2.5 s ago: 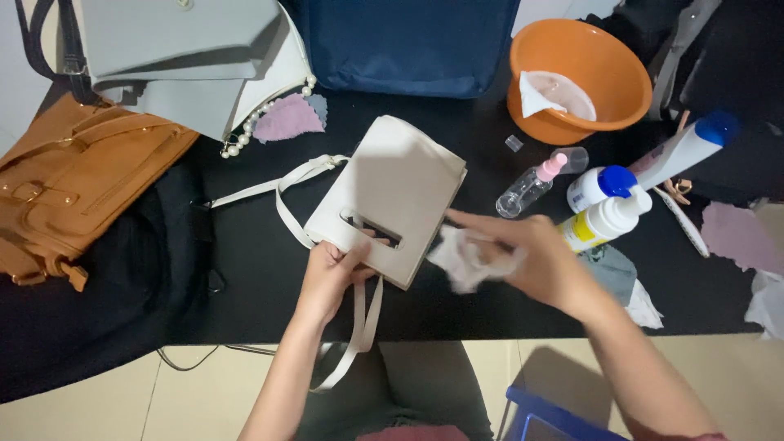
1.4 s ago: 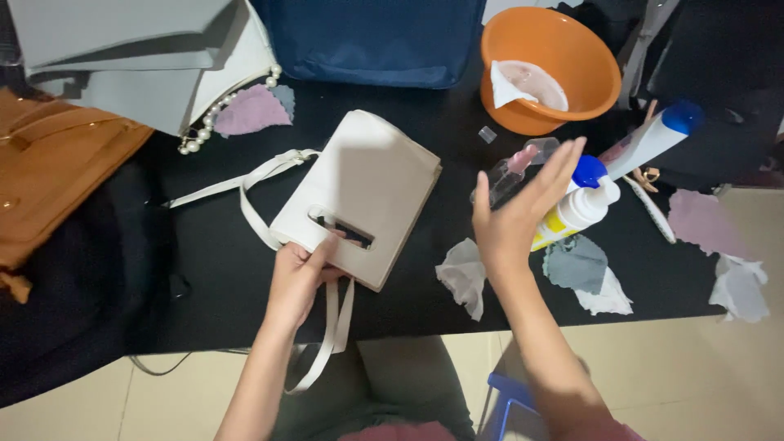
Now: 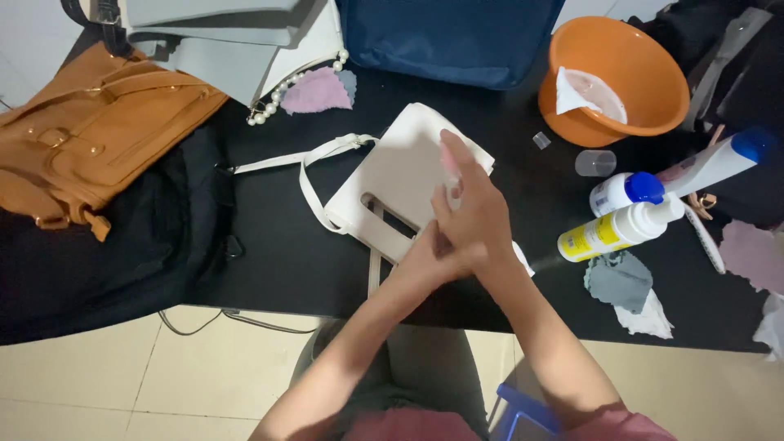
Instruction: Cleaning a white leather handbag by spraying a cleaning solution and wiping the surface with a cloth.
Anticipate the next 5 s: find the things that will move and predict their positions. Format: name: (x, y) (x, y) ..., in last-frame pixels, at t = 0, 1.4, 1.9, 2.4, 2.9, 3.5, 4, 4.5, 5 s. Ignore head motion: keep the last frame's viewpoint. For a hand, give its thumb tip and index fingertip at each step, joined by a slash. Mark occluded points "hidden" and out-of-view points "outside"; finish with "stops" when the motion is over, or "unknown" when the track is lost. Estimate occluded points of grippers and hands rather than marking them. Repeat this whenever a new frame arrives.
white wipe: (522, 260) (522, 260) (522, 260) (522, 260) (507, 257) (408, 173) (383, 172) (349, 202) (404, 206)
clear spray bottle with pink nozzle: (452, 179) (466, 207) (477, 203) (542, 161) stops
left hand: (491, 246)/(467, 217) (531, 213)/(489, 226) (542, 227)/(502, 219) (327, 234)/(333, 230) (333, 228)/(357, 233) (366, 227)/(360, 225) (363, 231)/(362, 227) (350, 244)/(352, 256) (372, 231)/(368, 222)
right hand: (439, 183)/(444, 128) (442, 239)/(450, 210) (467, 206)/(477, 150) (526, 155)/(600, 115) (484, 313)/(480, 273) (387, 243)/(378, 191) (381, 206)/(368, 187) (357, 247)/(343, 241) (404, 254)/(382, 216)

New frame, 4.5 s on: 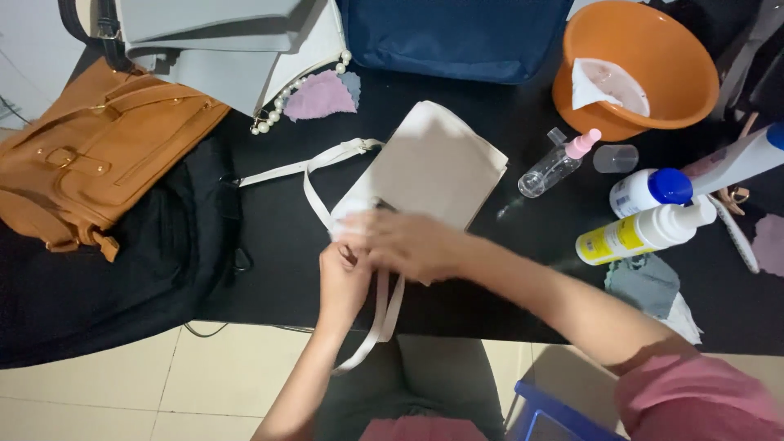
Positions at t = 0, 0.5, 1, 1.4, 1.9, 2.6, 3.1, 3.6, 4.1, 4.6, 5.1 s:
white wipe: (355, 220) (412, 221) (489, 128) (448, 197) (459, 159) (441, 224) (438, 191) (432, 192) (422, 237) (426, 233) (355, 204)
left hand: (360, 254)/(362, 266) (381, 242)/(377, 232) (379, 241)/(376, 235) (380, 241)/(376, 237) (380, 241)/(376, 233) (391, 244)/(375, 233) (388, 240)/(377, 235) (387, 243)/(380, 233) (384, 241)/(380, 231) (380, 242)/(379, 234) (372, 237)/(378, 250)
right hand: (366, 261)/(352, 254) (415, 266)/(391, 227) (492, 166)/(478, 141) (442, 243)/(431, 196) (426, 206)/(440, 153) (445, 276)/(424, 232) (435, 225)/(418, 190) (427, 227)/(412, 193) (427, 283)/(403, 243) (427, 278)/(405, 242) (367, 242)/(343, 215)

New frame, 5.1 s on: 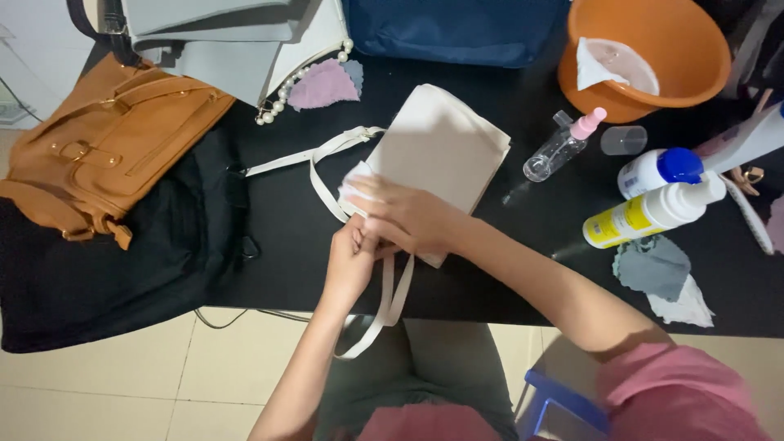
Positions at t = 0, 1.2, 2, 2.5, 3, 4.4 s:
white wipe: (356, 187) (394, 131) (424, 104) (359, 191) (403, 228) (391, 168)
left hand: (374, 222)/(381, 235) (379, 222)/(384, 225) (385, 226)/(390, 231) (381, 224)/(387, 225) (373, 232)/(386, 221) (391, 221)/(386, 223)
right hand: (368, 226)/(344, 200) (395, 174)/(378, 151) (411, 139)/(410, 131) (371, 188)/(339, 182) (431, 271)/(398, 248) (394, 198)/(374, 161)

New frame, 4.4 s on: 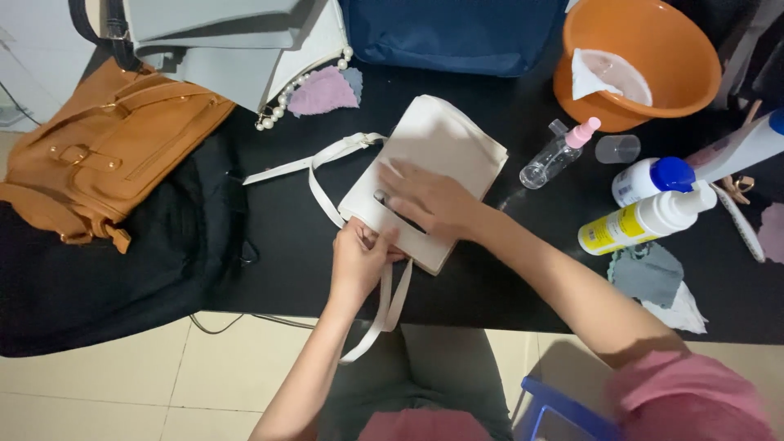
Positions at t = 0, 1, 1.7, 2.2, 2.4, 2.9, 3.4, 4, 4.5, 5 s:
white wipe: (392, 175) (391, 170) (434, 118) (453, 136) (410, 151) (420, 154) (426, 152) (432, 160) (445, 162) (445, 187)
right hand: (395, 205)/(375, 168) (395, 193)/(376, 175) (420, 141)/(410, 111) (435, 165)/(428, 148) (412, 179)/(397, 144) (412, 191)/(400, 168) (412, 184)/(404, 151) (422, 202)/(411, 158) (434, 201)/(427, 160) (435, 227)/(432, 180)

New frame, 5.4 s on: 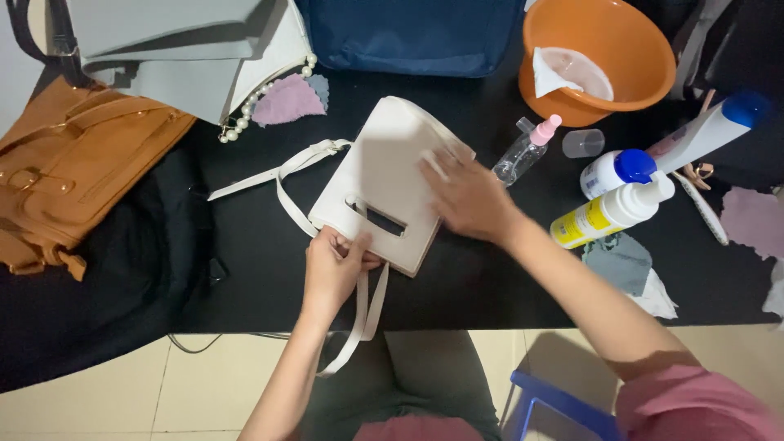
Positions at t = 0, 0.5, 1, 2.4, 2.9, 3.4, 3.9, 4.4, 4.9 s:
white wipe: (435, 164) (400, 166) (353, 234) (509, 252) stops
grey cloth: (619, 262) (619, 262) (619, 262) (619, 262) (627, 264) (675, 251) (431, 152) (326, 197) (334, 213)
left hand: (365, 234)/(363, 239) (365, 237)/(365, 238) (334, 234)/(350, 241) (362, 226)/(365, 241) (362, 226)/(366, 235) (361, 231)/(365, 239) (279, 225)/(347, 209) (250, 230)/(340, 220) (243, 231)/(341, 217)
right hand: (427, 200)/(410, 164) (404, 192)/(385, 169) (374, 258)/(336, 243) (617, 251)/(609, 235) (639, 257)/(649, 255) (700, 248)/(686, 234) (441, 178)/(444, 159) (327, 231)/(302, 213) (353, 249)/(324, 229)

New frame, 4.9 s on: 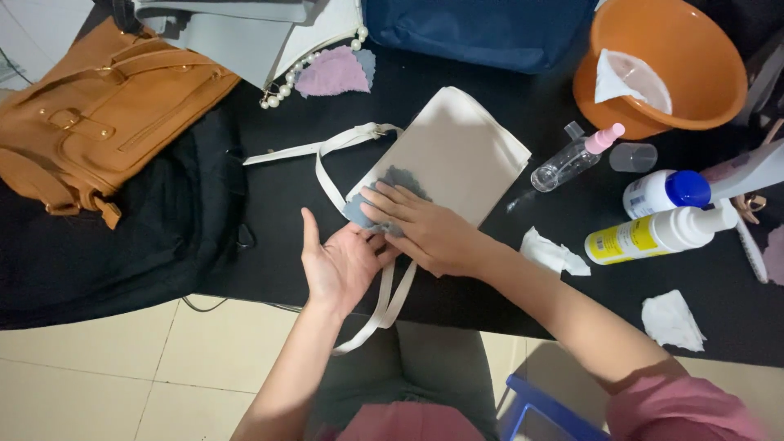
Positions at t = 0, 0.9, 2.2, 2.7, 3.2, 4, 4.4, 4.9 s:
grey cloth: (382, 201) (419, 232) (489, 93) (399, 152) (421, 164) (479, 214) (507, 190) (433, 115)
left hand: (286, 207)/(385, 205) (308, 203)/(393, 199) (369, 217)/(390, 209) (379, 226)/(393, 202) (382, 214)/(401, 213) (392, 217)/(401, 214) stops
right hand: (388, 238)/(362, 214) (428, 263)/(400, 245) (494, 145)/(492, 113) (402, 186)/(378, 164) (424, 198)/(397, 173) (490, 243)/(460, 225) (541, 163)/(531, 177) (419, 155)/(414, 132)

